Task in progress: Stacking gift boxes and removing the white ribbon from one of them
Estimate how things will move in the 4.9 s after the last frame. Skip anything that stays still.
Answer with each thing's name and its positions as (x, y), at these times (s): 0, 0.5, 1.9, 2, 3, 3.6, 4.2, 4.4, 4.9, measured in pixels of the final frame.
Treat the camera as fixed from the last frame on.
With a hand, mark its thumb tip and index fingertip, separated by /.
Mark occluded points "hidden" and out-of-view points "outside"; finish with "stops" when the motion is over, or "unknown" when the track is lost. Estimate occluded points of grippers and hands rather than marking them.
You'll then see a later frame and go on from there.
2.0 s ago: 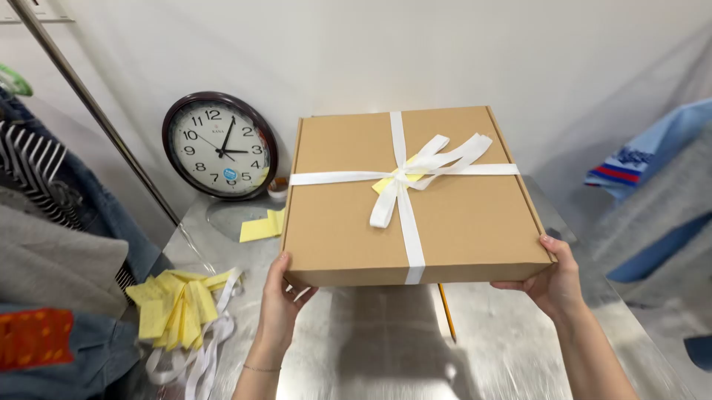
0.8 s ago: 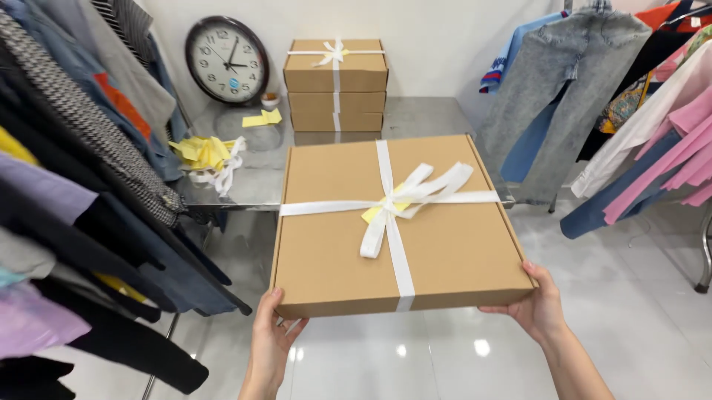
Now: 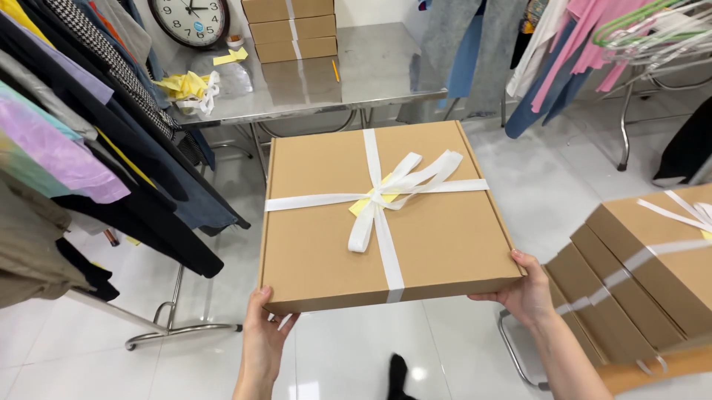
cardboard gift box with white ribbon: (383, 211) (457, 221) (657, 228) (653, 221) (623, 216) (623, 216) hidden hidden hidden
left hand: (265, 291)/(272, 285) (387, 366)/(386, 347) outside outside outside/(663, 271) (480, 369)/(467, 342) (275, 245)/(283, 236) (239, 212)/(250, 207) (197, 103)/(204, 104)
right hand: (510, 252)/(485, 245) (697, 332)/(638, 309) outside outside outside (606, 221)/(590, 228) (430, 150)/(423, 157) (389, 122)/(381, 131) (346, 86)/(344, 88)

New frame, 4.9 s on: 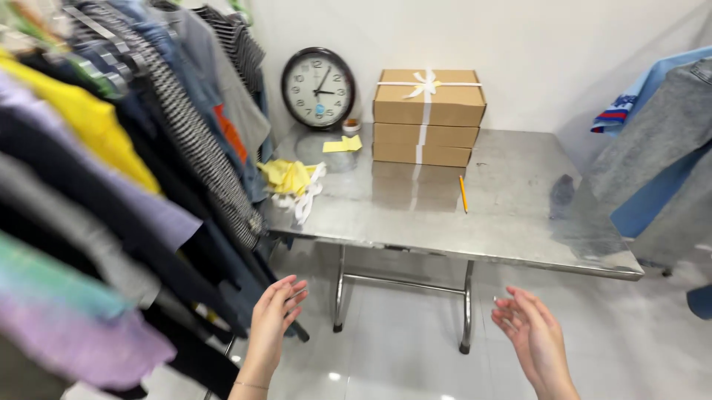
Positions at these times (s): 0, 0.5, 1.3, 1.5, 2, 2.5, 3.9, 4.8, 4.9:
cardboard gift box with white ribbon: (428, 94) (428, 94) (428, 94) (430, 85) (432, 79) (438, 101) (474, 260) outside outside
left hand: (286, 286)/(296, 279) (348, 192)/(352, 194) (374, 98)/(371, 108) (382, 83)/(376, 101) (381, 77)/(375, 89) (375, 114)/(372, 120) (360, 318)/(358, 311) outside outside
right hand: (519, 297)/(509, 292) (498, 214)/(495, 211) (477, 89)/(491, 101) (473, 86)/(487, 101) (482, 88)/(492, 98) (500, 119)/(506, 124) (618, 347)/(621, 342) outside outside

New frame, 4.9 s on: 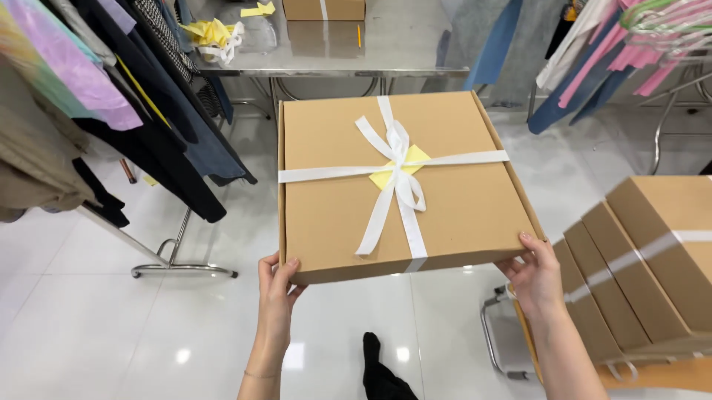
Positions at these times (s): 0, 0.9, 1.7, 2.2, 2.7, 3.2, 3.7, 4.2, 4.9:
cardboard gift box with white ribbon: (403, 180) (662, 282) outside outside outside outside outside hidden hidden
left hand: (291, 262)/(288, 257) outside outside outside outside/(692, 318) (638, 382)/(603, 347) outside/(455, 385) (296, 253)/(296, 246) (238, 94)/(242, 94)
right hand: (522, 238)/(529, 238) outside outside outside outside outside (620, 266)/(611, 262) (454, 142)/(448, 141) (381, 65)/(380, 67)

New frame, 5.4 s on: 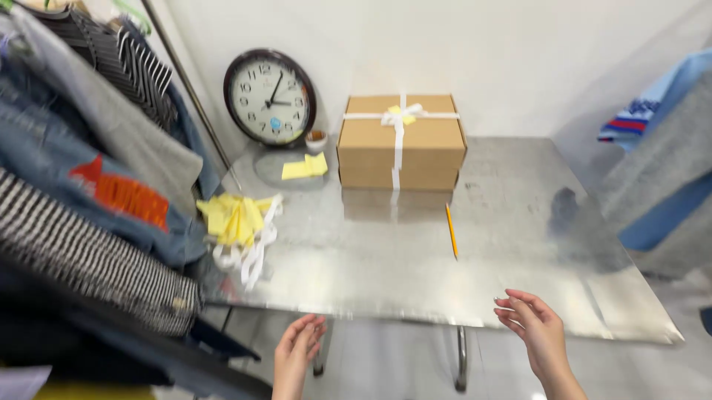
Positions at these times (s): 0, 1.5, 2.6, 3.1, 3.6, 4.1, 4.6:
shallow cardboard gift box with white ribbon: (402, 127) (394, 115) (422, 220) (435, 356) outside outside hidden
left hand: (309, 323)/(315, 317) (334, 134)/(330, 144) (308, 285)/(302, 283) outside outside unknown
right hand: (514, 300)/(506, 295) (457, 142)/(464, 156) (539, 296)/(531, 282) outside outside unknown

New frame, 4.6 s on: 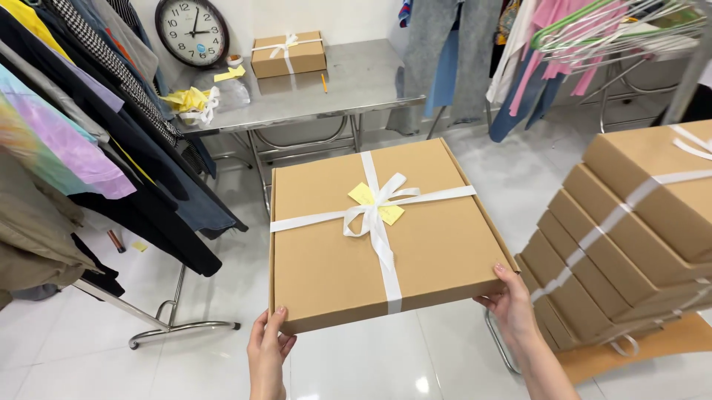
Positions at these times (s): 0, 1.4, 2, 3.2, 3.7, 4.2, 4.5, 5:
shallow cardboard gift box with white ribbon: (380, 228) outside outside hidden hidden hidden hidden hidden
left hand: (280, 310)/(279, 308) (711, 210)/(671, 198) outside/(691, 206) (477, 344)/(454, 327) (319, 252)/(316, 249) (236, 180)/(240, 181) (226, 131)/(230, 133) (239, 91)/(243, 95)
right hand: (498, 269)/(488, 262) outside outside (587, 231)/(578, 232) (417, 159)/(412, 163) (346, 115)/(344, 119) (338, 102)/(337, 105) (328, 70)/(328, 73)

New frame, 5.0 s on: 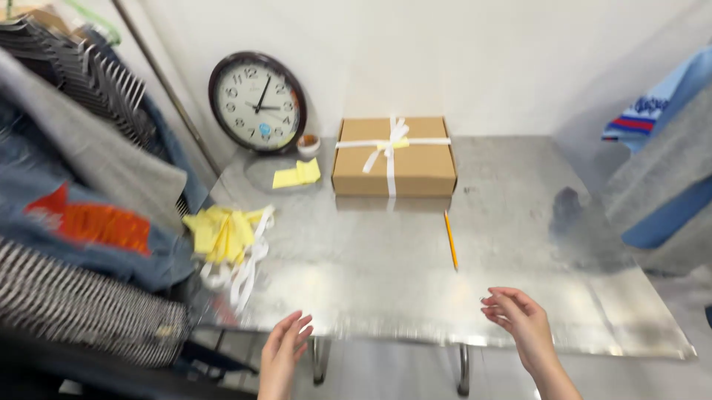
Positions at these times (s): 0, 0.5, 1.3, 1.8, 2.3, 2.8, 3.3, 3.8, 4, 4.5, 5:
cardboard gift box with white ribbon: (393, 154) (393, 154) (387, 144) (381, 149) (386, 151) (404, 156) (420, 203) (447, 371) outside outside hidden
left hand: (296, 323)/(302, 314) (328, 222)/(329, 222) (336, 159)/(327, 165) (378, 154)/(361, 183) (337, 159)/(336, 170) (331, 188)/(333, 191) (325, 266)/(328, 259) outside outside unknown
right hand: (496, 294)/(490, 293) (460, 198)/(462, 202) (442, 157)/(447, 172) (432, 157)/(442, 186) (442, 170)/(443, 185) (483, 190)/(481, 197) (528, 256)/(521, 258) outside outside unknown

